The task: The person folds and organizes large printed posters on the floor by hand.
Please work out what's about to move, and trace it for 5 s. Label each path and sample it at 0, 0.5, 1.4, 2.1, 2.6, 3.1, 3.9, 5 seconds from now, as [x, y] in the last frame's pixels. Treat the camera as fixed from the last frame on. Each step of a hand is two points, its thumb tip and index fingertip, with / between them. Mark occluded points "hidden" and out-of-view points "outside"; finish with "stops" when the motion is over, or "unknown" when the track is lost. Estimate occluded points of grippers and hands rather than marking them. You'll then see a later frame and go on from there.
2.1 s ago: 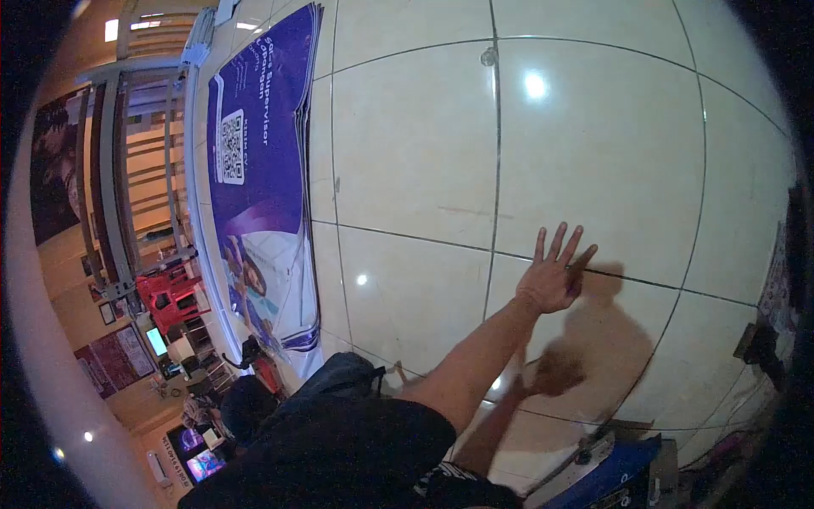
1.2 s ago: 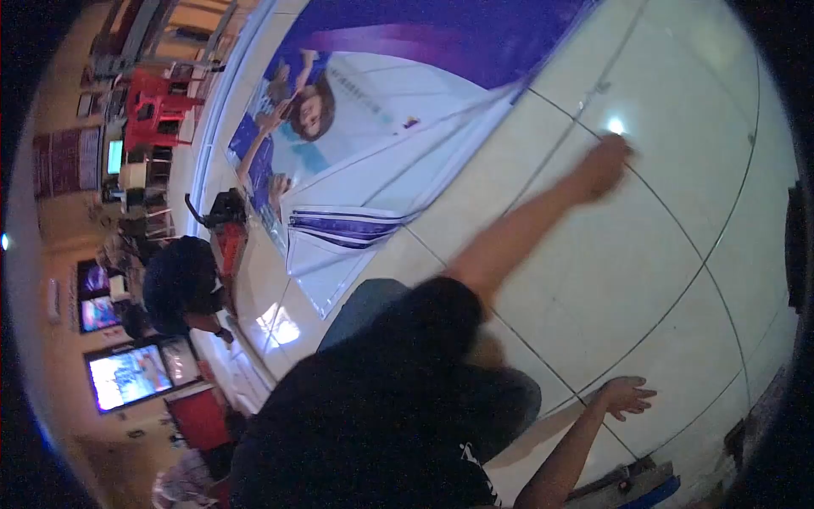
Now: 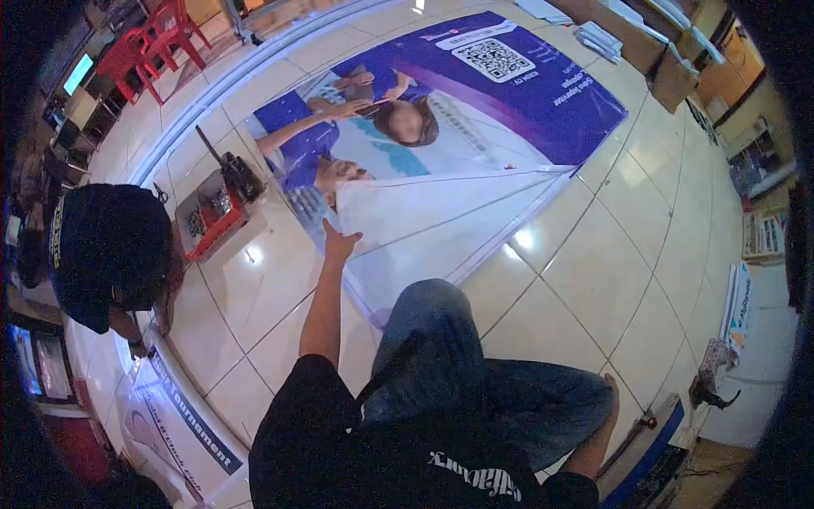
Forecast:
stack of purple and white printed posters: [452, 134] [441, 137] [480, 133] [474, 134] [481, 142] [480, 141] [480, 142] [477, 149]
left hand: [351, 234]/[328, 222] [364, 303]/[348, 287] [354, 261]/[355, 260] [398, 275]/[401, 284] [337, 215]/[344, 228] [280, 205]/[267, 199] [304, 195]/[301, 194] [558, 162]/[552, 145]
right hand: [610, 378]/[610, 375] [505, 296]/[506, 290] [465, 252]/[482, 258] [520, 239]/[518, 243] [594, 295]/[593, 293] [595, 304]/[588, 307] [592, 306]/[597, 306] [605, 195]/[615, 188]

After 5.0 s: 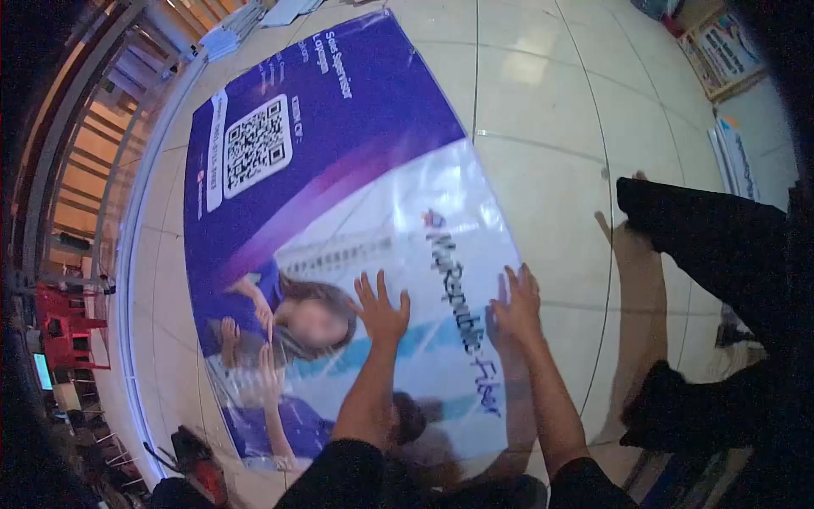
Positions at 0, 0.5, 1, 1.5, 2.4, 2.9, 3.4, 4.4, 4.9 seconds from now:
stack of purple and white printed posters: [337, 248] [337, 248] [337, 248] [327, 201] [314, 179] [314, 179] [325, 198] [311, 188] [313, 208]
left hand: [403, 294]/[380, 273] [398, 285]/[377, 267] [422, 211]/[390, 187] [461, 157]/[411, 128] [479, 124]/[463, 152] [486, 69]/[491, 87] [486, 231]/[474, 225] [490, 254]/[470, 252] [509, 271]/[510, 275]
right hand: [499, 301]/[512, 269] [462, 180]/[477, 156] [467, 176]/[482, 157] [493, 173]/[494, 158] [677, 61]/[677, 79] outside [391, 32]/[391, 42] [391, 29]/[386, 30] [406, 52]/[407, 60]

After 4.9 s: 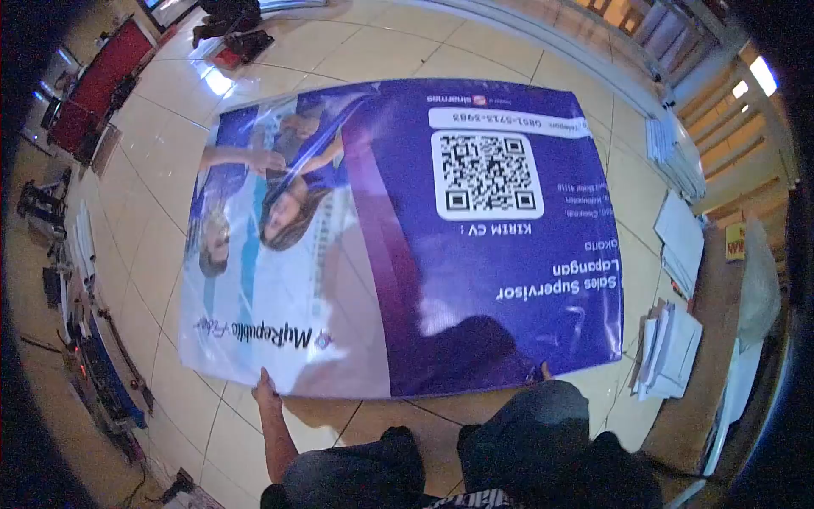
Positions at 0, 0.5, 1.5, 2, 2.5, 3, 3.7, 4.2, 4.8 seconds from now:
stack of purple and white printed posters: [394, 229] [407, 211] [402, 222] [411, 222] [409, 223] [408, 198] [397, 189] [396, 175] [451, 152]
left hand: [264, 369]/[268, 370] [351, 379]/[361, 377] [370, 435]/[372, 431] [346, 402]/[354, 396] [280, 349]/[278, 346] [263, 300]/[260, 296] [266, 303]/[274, 307] [268, 268]/[270, 268] [251, 278]/[261, 262]
right hand: [550, 371]/[544, 368] [587, 249]/[582, 248] [508, 309]/[508, 300] [544, 309]/[547, 303] [548, 305]/[553, 300] [531, 282]/[538, 277] [556, 282]/[563, 283] [483, 401]/[509, 380] [318, 488]/[347, 502]

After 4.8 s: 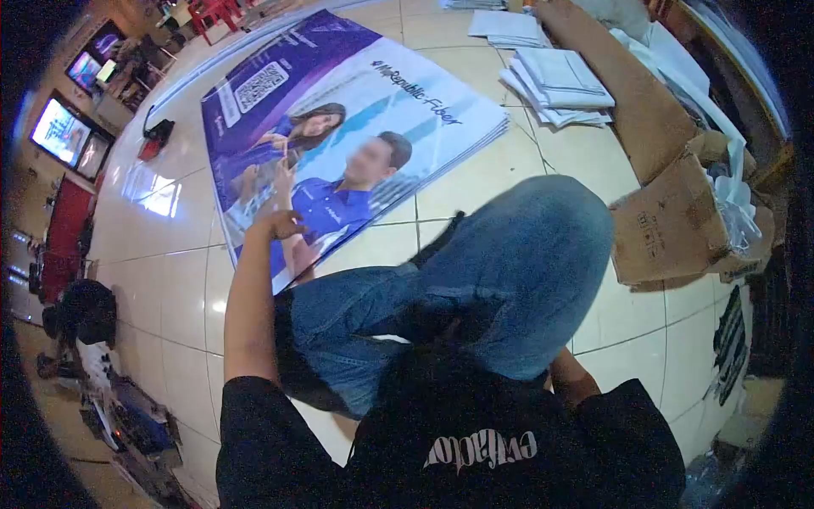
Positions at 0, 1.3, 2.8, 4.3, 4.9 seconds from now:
long white paper sheet: hidden hidden [335, 85] [307, 135] [363, 138]
left hand: [302, 226]/[297, 218] [397, 139]/[392, 134] [260, 268]/[257, 261] [264, 163]/[272, 153] [247, 218]/[254, 209]
right hand: [523, 311]/[547, 286] [617, 195]/[605, 189] [320, 166]/[312, 159] [372, 99]/[352, 103] [433, 126]/[427, 126]

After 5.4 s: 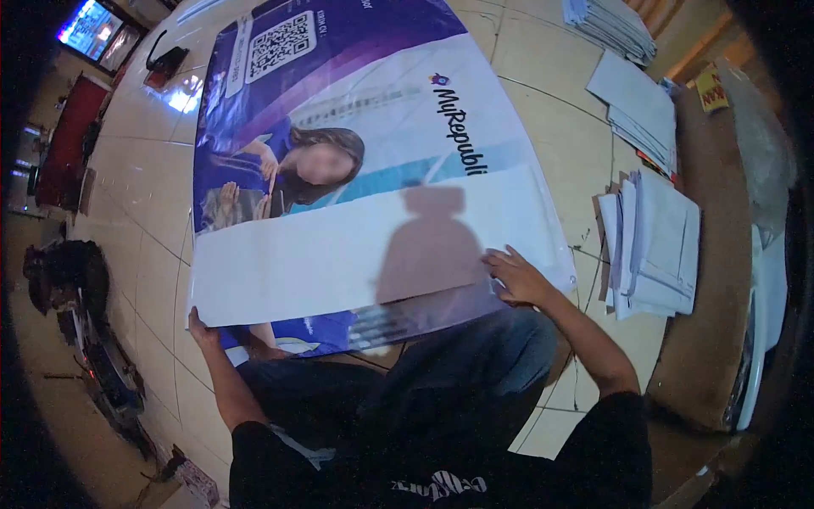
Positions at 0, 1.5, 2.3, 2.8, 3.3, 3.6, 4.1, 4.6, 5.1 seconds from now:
stack of purple and white printed posters: [350, 140] [350, 140] [350, 140] [302, 163] [306, 179] [298, 191] [282, 207] [303, 190] [333, 160]
long white paper sheet: [375, 255] [354, 226] [350, 185] [345, 172] stops
right hand: [497, 284]/[488, 271] [431, 203]/[450, 172] [427, 162]/[450, 130] [520, 247]/[533, 216] [546, 293]/[572, 280] [549, 292]/[573, 278] [560, 293]/[582, 279] [440, 352]/[446, 306] [539, 273]/[535, 265]

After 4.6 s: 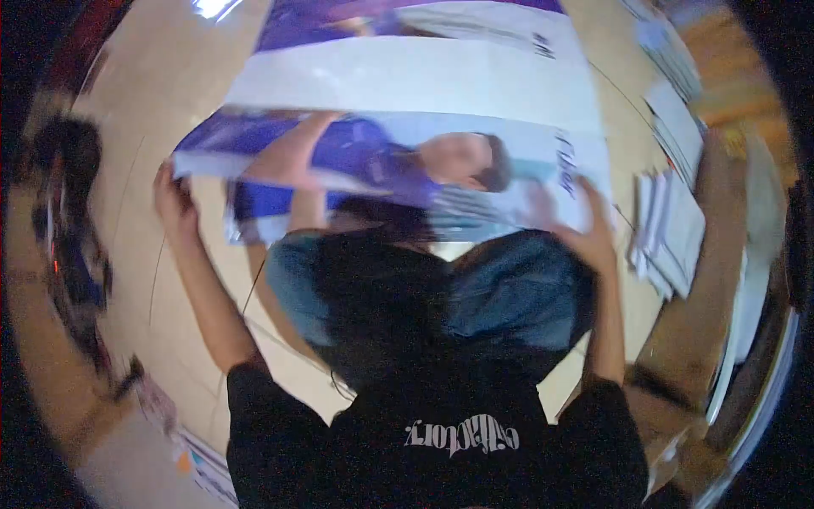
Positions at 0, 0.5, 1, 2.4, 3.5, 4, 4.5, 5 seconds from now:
stack of purple and white printed posters: [407, 70] [491, 60] [461, 38] [419, 8] [428, 16] [448, 8] [444, 12] [437, 18]
left hand: [168, 165]/[172, 159] [183, 193]/[190, 188] [226, 225]/[233, 221] [225, 197]/[225, 205] [222, 231]/[222, 241] [233, 232]/[236, 238] [233, 236]/[234, 244] [224, 236]/[220, 240]
right hand: [557, 230]/[577, 185] [605, 206]/[601, 199] [618, 220]/[614, 218] [612, 222]/[622, 225] [613, 239]/[615, 242] [632, 221]/[629, 221] [618, 238]/[618, 238] [612, 241]/[610, 243]

